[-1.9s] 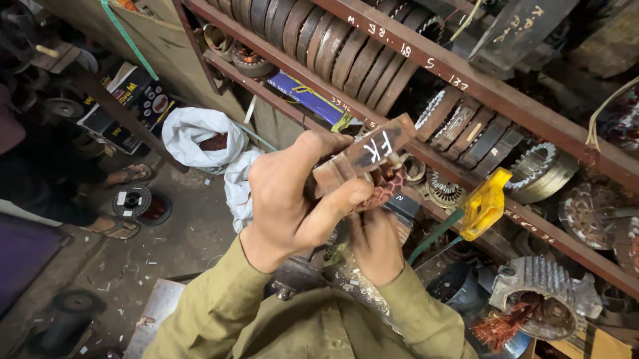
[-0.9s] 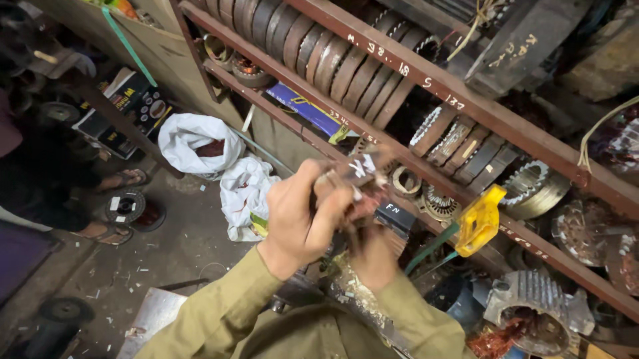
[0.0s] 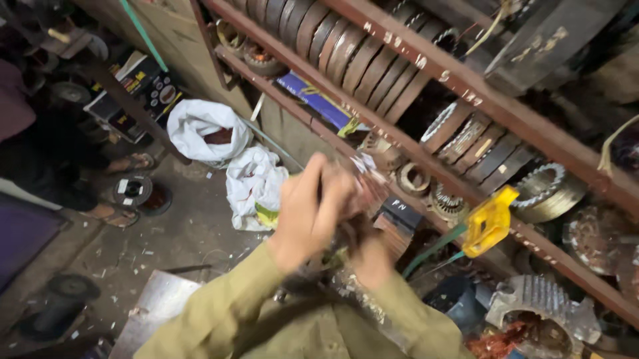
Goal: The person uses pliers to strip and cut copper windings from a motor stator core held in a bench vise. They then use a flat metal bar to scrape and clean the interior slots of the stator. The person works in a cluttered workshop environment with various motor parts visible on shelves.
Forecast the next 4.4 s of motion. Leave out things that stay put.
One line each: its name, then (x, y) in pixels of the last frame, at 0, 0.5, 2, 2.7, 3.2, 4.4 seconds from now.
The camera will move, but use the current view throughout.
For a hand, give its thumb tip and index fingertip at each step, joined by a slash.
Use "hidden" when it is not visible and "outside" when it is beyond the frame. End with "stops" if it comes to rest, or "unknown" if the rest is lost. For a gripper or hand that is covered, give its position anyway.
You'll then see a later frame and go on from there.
rusty square stator core: (351, 177) (335, 172) (315, 210) (348, 184) (364, 186) (386, 142)
copper winding ring: (369, 191) (346, 192) (319, 224) (352, 215) (374, 210) (396, 185)
steel pliers: hidden (348, 235) (361, 240) (354, 230) hidden (376, 214)
left hand: (348, 161)/(340, 152) (341, 149)/(333, 142) (325, 177)/(328, 184) (360, 188)/(356, 154) (388, 172)/(378, 146) (391, 144)/(380, 133)
right hand: (356, 219)/(351, 210) (349, 223)/(346, 213) (361, 245)/(365, 230) (343, 228)/(348, 218) (349, 224)/(348, 209) (363, 220)/(361, 214)

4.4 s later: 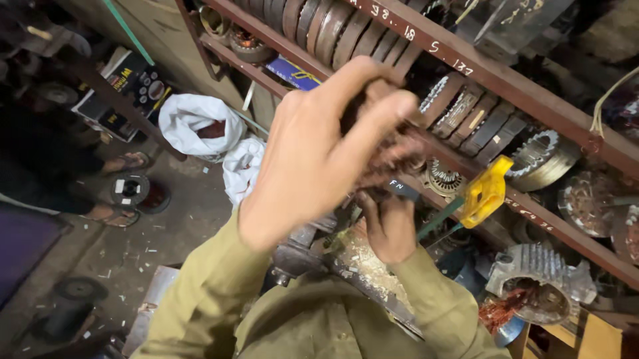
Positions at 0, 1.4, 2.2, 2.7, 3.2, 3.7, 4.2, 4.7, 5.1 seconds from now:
rusty square stator core: (377, 118) (345, 136) (374, 150) (329, 173) (329, 166) (333, 166) (311, 188) (332, 159) (337, 147)
copper winding ring: (389, 160) (356, 155) (384, 184) (337, 193) (337, 176) (340, 175) (319, 212) (348, 198) (346, 173)
steel pliers: (374, 196) (346, 192) (352, 211) (356, 222) (356, 216) (357, 212) (365, 225) (361, 228) (359, 213)
left hand: (382, 118)/(372, 110) (353, 132)/(340, 127) (349, 153)/(347, 145) (323, 151)/(324, 161) (321, 122)/(315, 150) (322, 135)/(323, 158) (330, 178)/(318, 172) (333, 170)/(328, 154) (325, 127)/(326, 133)
right hand: (362, 204)/(360, 198) (345, 197)/(347, 188) (362, 214)/(357, 201) (345, 224)/(347, 228) (345, 218)/(354, 229) (349, 218)/(353, 224) (370, 231)/(375, 216) (350, 226)/(350, 212) (349, 217)/(354, 221)

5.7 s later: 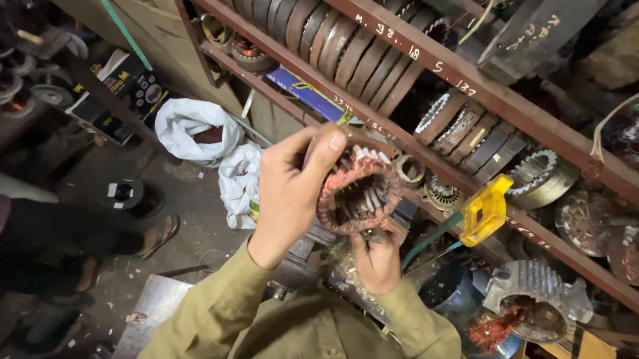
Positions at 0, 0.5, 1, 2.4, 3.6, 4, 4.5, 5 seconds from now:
rusty square stator core: (351, 165) (309, 196) (302, 190) (345, 164) (333, 169) (306, 199) (303, 164) (328, 183)
copper winding ring: (358, 194) (317, 208) (318, 215) (359, 195) (347, 198) (324, 207) (343, 178) (361, 209)
steel pliers: (368, 236) (349, 230) (360, 223) (355, 226) (357, 237) (360, 241) (348, 244) (360, 246)
left hand: (329, 150)/(331, 159) (297, 155)/(312, 178) (319, 184)/(307, 175) (342, 158)/(331, 160) (320, 161)/(317, 164) (306, 170)/(297, 173) (309, 187)/(294, 145) (346, 200)/(334, 140)
right hand: (352, 232)/(357, 238) (346, 237)/(349, 227) (357, 232)/(363, 222) (343, 225)/(345, 210) (349, 244)/(345, 231) (351, 233)/(352, 230) (343, 251)/(353, 267) (349, 244)/(348, 229)

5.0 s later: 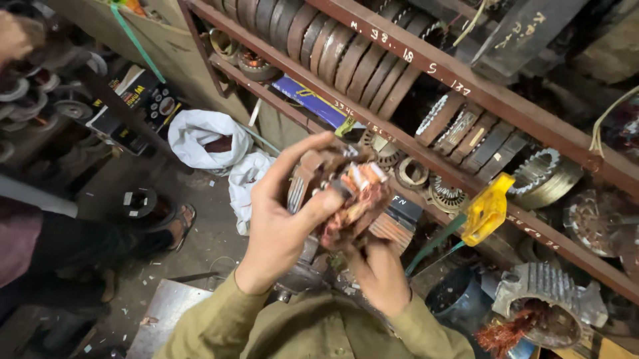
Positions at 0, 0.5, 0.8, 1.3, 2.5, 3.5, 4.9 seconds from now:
rusty square stator core: (319, 179) (323, 184) (331, 164) (288, 185) (306, 245) stops
copper winding ring: (356, 207) (331, 191) (343, 196) (361, 196) (387, 325) (403, 153) (83, 168)
steel pliers: (359, 245) (346, 234) (357, 234) (373, 243) outside (399, 211) (357, 256)
left hand: (336, 195)/(325, 139) (312, 150)/(317, 136) (304, 157)/(309, 138) (273, 164)/(278, 156) (298, 218)/(307, 212) (293, 233)/(282, 217) (203, 138)/(193, 133)
right hand: (349, 243)/(347, 229) (338, 232)/(344, 237) (346, 231)/(348, 229) (364, 244)/(366, 253) outside (393, 210)/(388, 225) (358, 267)/(361, 256)

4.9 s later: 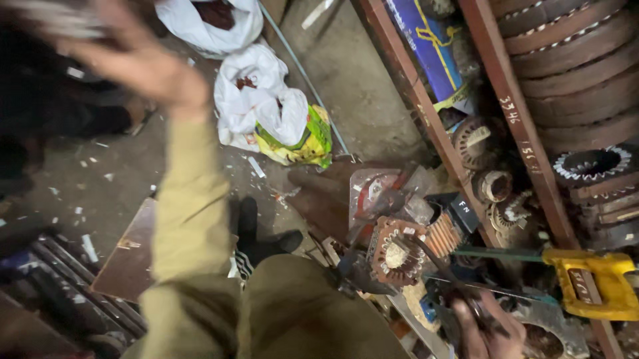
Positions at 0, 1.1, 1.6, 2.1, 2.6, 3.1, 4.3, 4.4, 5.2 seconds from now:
steel pliers: (461, 289) (433, 323) (433, 318) (449, 337) (429, 327) (427, 320) (436, 299) (451, 299) (424, 310)
left hand: (265, 37)/(248, 20) (334, 177)/(332, 175) (407, 309)/(421, 241) (408, 299)/(414, 246) (414, 313)/(428, 251) (404, 312)/(430, 253) (399, 310)/(405, 263) (400, 309)/(403, 267) (407, 310)/(407, 267)
right hand: (465, 305)/(464, 289) (440, 339)/(415, 322) (428, 332)/(416, 318) (452, 341)/outside (442, 358)/(421, 354) (445, 333)/(431, 343) (443, 315)/(431, 325) (446, 317)/(426, 322) (438, 316)/(430, 336)

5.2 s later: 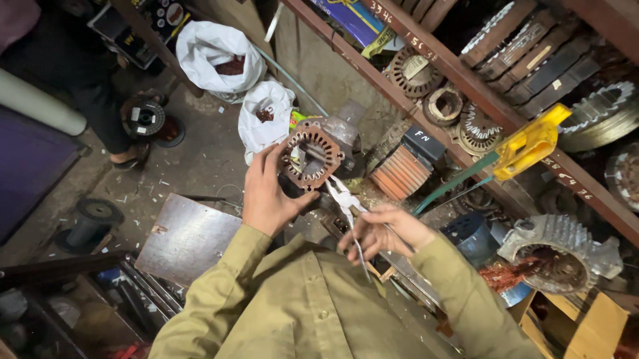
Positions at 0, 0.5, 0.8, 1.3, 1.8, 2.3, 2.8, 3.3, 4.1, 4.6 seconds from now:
steel pliers: (348, 206) (347, 213) (352, 202) (353, 196) (344, 209) (342, 213) (350, 213) (347, 205) (361, 165) (344, 183)
left hand: (316, 196)/(284, 141) (319, 195)/(285, 142) (318, 192)/(287, 154) (324, 184)/(312, 116) (316, 195)/(297, 131) (309, 196)/(289, 135) (316, 196)/(288, 139) (315, 195)/(288, 141) (316, 196)/(285, 143) (315, 202)/(285, 144)
right hand: (365, 212)/(360, 232) (363, 217)/(357, 238) (359, 213)/(355, 233) (360, 202)/(357, 222) (359, 215)/(358, 237) (360, 222)/(354, 243) (366, 223)/(359, 245) (352, 217)/(354, 237) (364, 191)/(350, 196) (359, 201)/(354, 212)

